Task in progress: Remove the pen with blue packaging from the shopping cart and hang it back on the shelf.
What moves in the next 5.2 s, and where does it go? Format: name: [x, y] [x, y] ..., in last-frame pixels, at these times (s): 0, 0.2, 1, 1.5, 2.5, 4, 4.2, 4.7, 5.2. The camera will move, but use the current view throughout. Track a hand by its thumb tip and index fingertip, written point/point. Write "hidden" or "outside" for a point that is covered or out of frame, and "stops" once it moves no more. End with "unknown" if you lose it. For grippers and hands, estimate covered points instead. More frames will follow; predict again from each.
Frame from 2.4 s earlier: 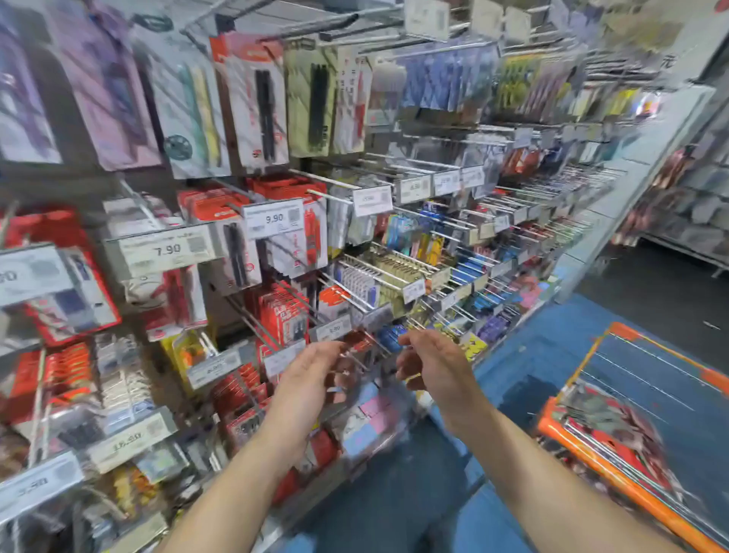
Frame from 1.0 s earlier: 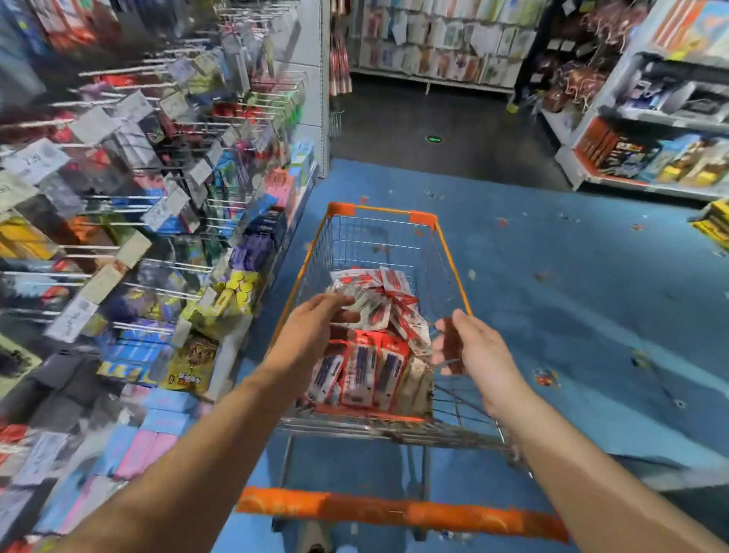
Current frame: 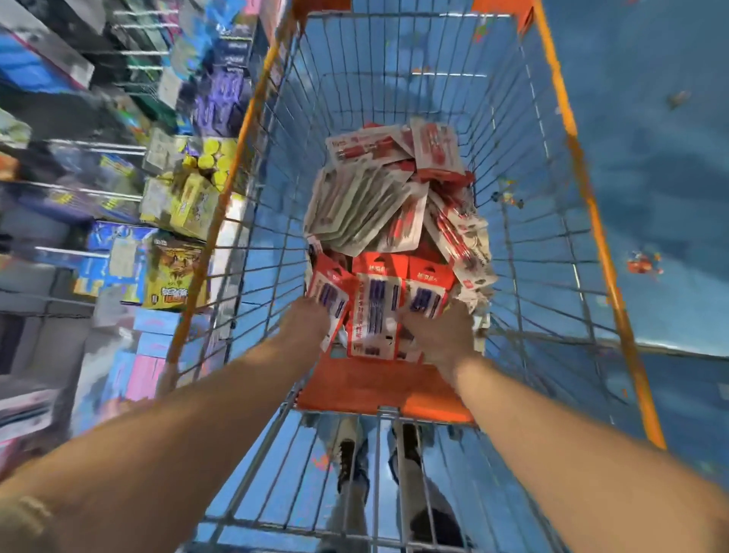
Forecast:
red pack of blue gel pens: [327, 302] [327, 302] [328, 298] [341, 320] [339, 325] outside outside hidden hidden
left hand: [318, 309]/[323, 306] [322, 300]/[319, 271] [338, 265]/[323, 270] [348, 269]/[326, 269] [338, 281]/[333, 279] unknown
right hand: [392, 307]/[449, 302] [382, 308]/[464, 302] [383, 306]/[433, 293] [380, 291]/[382, 280] [387, 299]/[454, 301] unknown

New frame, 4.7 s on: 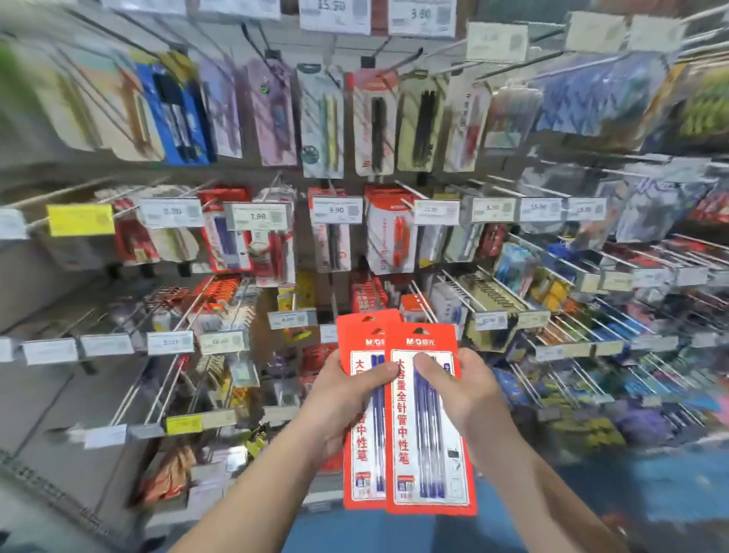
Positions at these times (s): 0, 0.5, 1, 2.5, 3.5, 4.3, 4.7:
red pack of blue gel pens: [428, 418] [170, 370] [131, 297] [108, 243] [131, 231] [177, 238] [182, 232]
red pack of blue gel pens: [368, 413] [192, 389] [143, 346] [104, 324] stops
left hand: [401, 373]/[382, 359] [221, 345]/[214, 334] [170, 306]/[164, 298] [115, 286]/[115, 285] [114, 282]/[117, 286] [113, 285]/[115, 287] [114, 290]/[115, 290]
right hand: [418, 361]/[421, 361] [255, 322]/[247, 320] [196, 274]/[196, 281] [194, 230]/[192, 220] [198, 252]/[202, 239] [238, 264]/[234, 264] [227, 259]/[238, 260]

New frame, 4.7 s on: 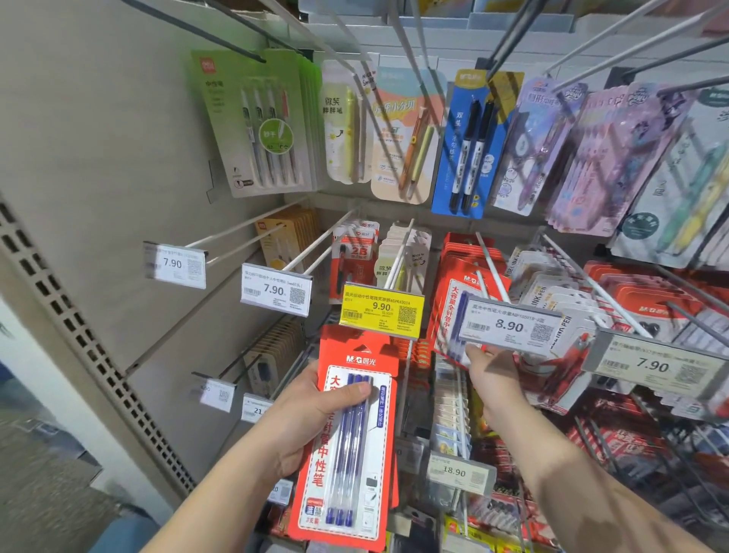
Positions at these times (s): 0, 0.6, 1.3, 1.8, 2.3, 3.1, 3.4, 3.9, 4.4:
red pack of blue gel pens: [347, 442] [364, 464] [414, 455] [488, 444] [501, 423] [496, 411] [486, 374] [483, 363] [476, 344]
red pack of blue gel pens: hidden hidden [363, 404] [380, 423] [371, 416] [374, 420] [370, 419] stops
left hand: [371, 393]/[357, 376] [392, 399]/[376, 380] [386, 373]/[391, 378] [375, 369]/[382, 372] [356, 360]/[365, 367] [360, 363]/[369, 371] [355, 362]/[364, 371] [358, 364]/[371, 372] [354, 368]/[367, 374]
right hand: [467, 343]/[472, 341] [408, 367]/[411, 368] [432, 364]/[424, 358] [473, 348]/[462, 343] [495, 348]/[494, 327] [492, 333]/[487, 317] [490, 336]/[477, 318] [493, 343]/[488, 326] [479, 335]/[482, 330]

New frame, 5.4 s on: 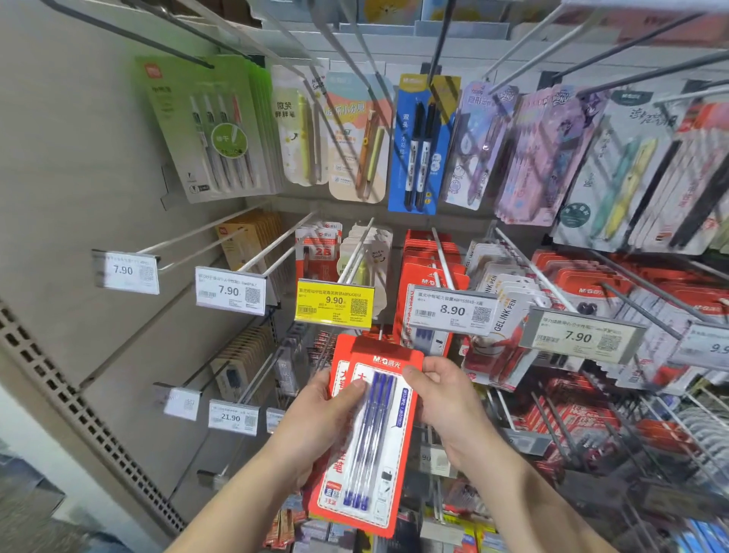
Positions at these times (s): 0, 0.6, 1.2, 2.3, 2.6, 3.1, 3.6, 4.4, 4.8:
red pack of blue gel pens: [367, 436] [428, 415] [429, 381] [424, 344] [425, 335] [425, 334] [431, 326] hidden hidden
red pack of blue gel pens: hidden [344, 420] [339, 421] [334, 424] [331, 424] [350, 424] [394, 438] [424, 389] [428, 387]
left hand: [363, 380]/[363, 376] [340, 372]/[346, 370] [335, 375]/[340, 371] [328, 375]/[335, 374] [335, 381]/[333, 377] [355, 390]/[352, 374] [405, 403]/[399, 384] [430, 332]/[432, 324] [436, 318]/[436, 304]
right hand: [403, 365]/[400, 370] [435, 343]/[426, 331] [443, 319]/[450, 300] [450, 316]/[443, 305] [448, 304]/[448, 302] [433, 336]/[440, 328] [425, 346]/[415, 351] [442, 327]/[442, 309] [441, 323]/[446, 305]

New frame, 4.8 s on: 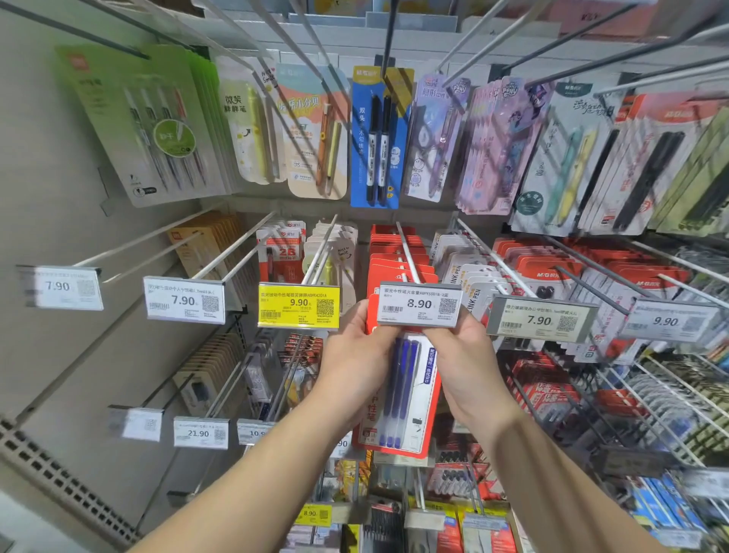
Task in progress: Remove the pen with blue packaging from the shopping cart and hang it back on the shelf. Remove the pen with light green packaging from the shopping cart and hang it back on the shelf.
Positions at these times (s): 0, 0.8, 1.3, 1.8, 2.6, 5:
red pack of blue gel pens: [401, 382] [395, 340] [394, 332] [402, 337] hidden hidden
left hand: [404, 313]/[404, 298] [382, 301]/[386, 305] [375, 316]/[369, 325] [508, 462]/[516, 475] unknown
right hand: [410, 317]/[414, 299] [423, 316]/[416, 304] [435, 308]/[439, 306] [632, 506]/[620, 508] unknown

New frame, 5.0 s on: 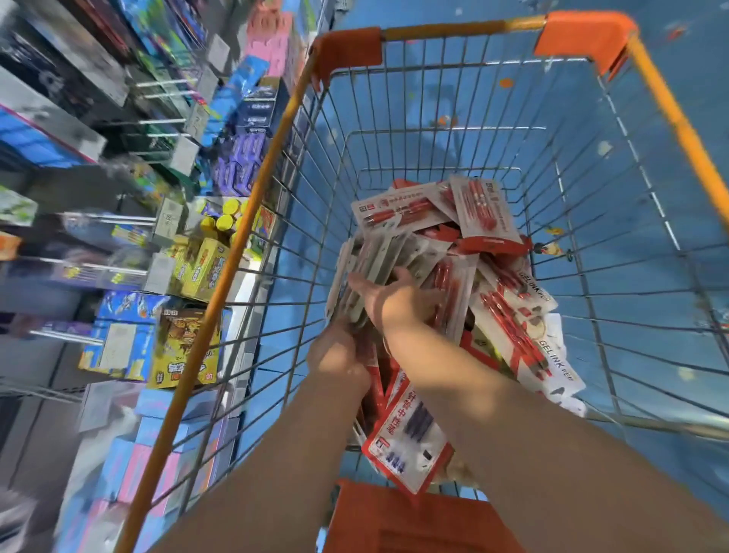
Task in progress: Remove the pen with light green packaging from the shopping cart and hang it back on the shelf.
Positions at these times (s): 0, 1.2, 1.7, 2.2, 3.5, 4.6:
stack of light green pen packs: [376, 271] [376, 391] hidden hidden hidden hidden
left hand: [348, 320]/[354, 324] [229, 333]/[281, 344] unknown
right hand: [351, 275]/[391, 272] [391, 384]/[385, 415] unknown

